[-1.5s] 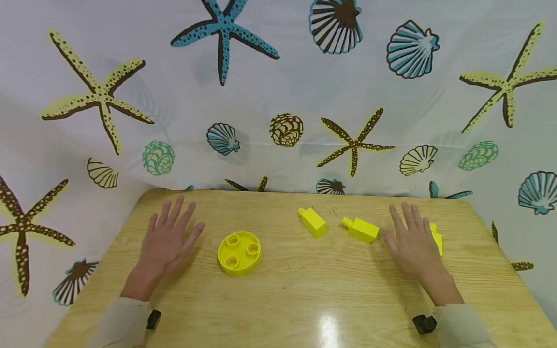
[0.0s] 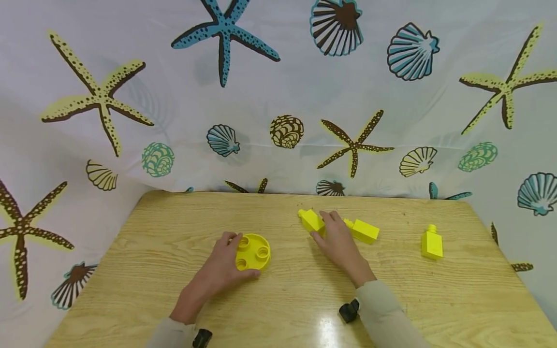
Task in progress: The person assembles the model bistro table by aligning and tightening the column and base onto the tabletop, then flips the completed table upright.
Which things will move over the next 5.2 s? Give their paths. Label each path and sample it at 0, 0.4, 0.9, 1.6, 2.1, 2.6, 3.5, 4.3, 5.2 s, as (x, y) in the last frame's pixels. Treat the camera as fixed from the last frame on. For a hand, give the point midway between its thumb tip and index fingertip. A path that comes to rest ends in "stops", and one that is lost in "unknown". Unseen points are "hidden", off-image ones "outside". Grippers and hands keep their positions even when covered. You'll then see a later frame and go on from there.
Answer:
round yellow tabletop with three sockets: (250, 253) (267, 256) (286, 257) (298, 258) stops
yellow square leg with threaded tip: (312, 221) (314, 225) (321, 231) (322, 245) (320, 252) (319, 256) (316, 260) (310, 258) (308, 255)
left hand: (241, 244) (254, 247) (269, 246) (280, 249) stops
right hand: (297, 218) (296, 218) (309, 220) (308, 232) (306, 238) (304, 242) (306, 243) (291, 245) (291, 241)

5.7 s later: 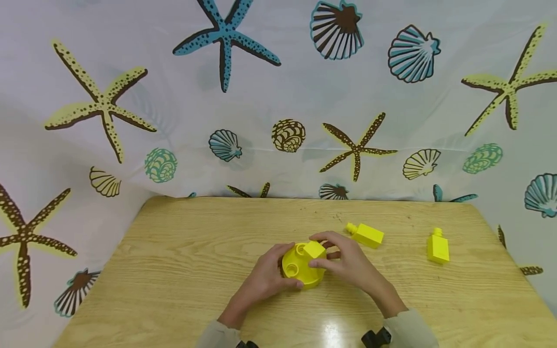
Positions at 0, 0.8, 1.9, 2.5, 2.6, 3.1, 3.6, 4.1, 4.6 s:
left hand: (284, 253) (284, 253) (284, 253) (283, 253) (283, 253) (283, 253) (289, 249) (309, 251) (307, 251)
right hand: (292, 243) (302, 241) (305, 252) (302, 252) (301, 252) (301, 253) (311, 243) (340, 221) (346, 227)

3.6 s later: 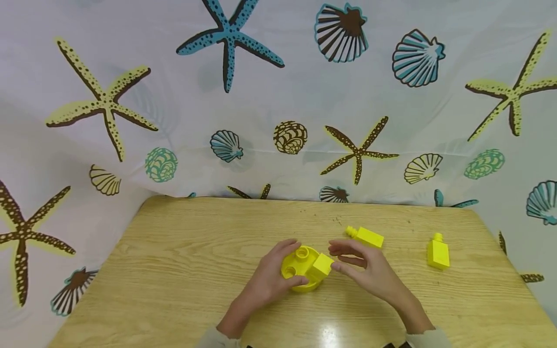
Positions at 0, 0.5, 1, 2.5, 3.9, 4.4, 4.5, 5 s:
round yellow tabletop with three sockets: (302, 268) (303, 267) (306, 263) (307, 256) (309, 261) stops
yellow square leg with threaded tip: (319, 269) (320, 267) (320, 267) (294, 257) stops
yellow square leg with threaded tip: (367, 238) (367, 238) (367, 238) (358, 237) (330, 250) (330, 253) (329, 254) (327, 258)
left hand: (289, 252) (309, 254) (307, 254) (281, 245) stops
right hand: (312, 246) (341, 224) (347, 230) (339, 228) (314, 238) (311, 242) (310, 243) (308, 244)

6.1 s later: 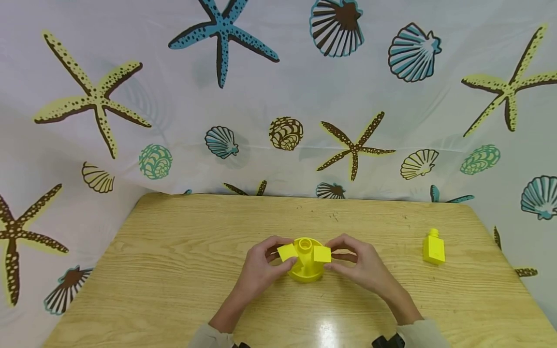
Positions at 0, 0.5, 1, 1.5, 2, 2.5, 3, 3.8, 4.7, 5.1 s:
right hand: (306, 248) (297, 246) (302, 243) (301, 245) (298, 240) (303, 239) (311, 243) (302, 247) (301, 249) (312, 242)

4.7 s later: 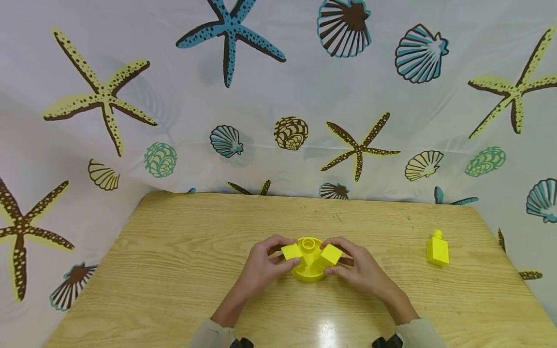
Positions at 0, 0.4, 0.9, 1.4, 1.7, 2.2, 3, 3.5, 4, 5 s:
yellow square leg with threaded tip: (294, 256) (295, 255) (291, 253) (293, 255) (292, 255) (290, 250) (296, 230) (294, 228) (298, 225) (308, 228)
yellow square leg with threaded tip: (327, 258) (327, 258) (327, 258) (329, 257) (330, 257) (326, 260) (306, 258) (296, 257) stops
yellow square leg with threaded tip: (438, 249) (438, 249) (438, 249) (438, 249) (439, 248) (439, 248) (427, 243) (416, 238) (399, 233) (370, 235)
left hand: (282, 243) (287, 242) (311, 248) (318, 244) (317, 244) (314, 247) (299, 248) (287, 246) (279, 240) (282, 240)
right hand: (304, 249) (315, 242) (354, 225) (391, 224) (406, 231) (405, 236) (399, 234) (387, 226) (373, 224) (352, 231)

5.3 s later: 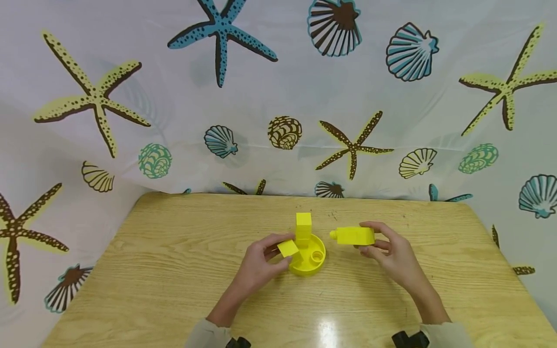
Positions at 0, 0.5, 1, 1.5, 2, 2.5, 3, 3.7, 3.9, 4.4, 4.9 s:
yellow square leg with threaded tip: (353, 236) (341, 241) (332, 248) (328, 253) (327, 254) (325, 257) (324, 258) (320, 257) stops
right hand: (338, 231) (326, 231) (317, 235) (310, 240) (310, 240) (311, 242) (311, 245) (300, 244) stops

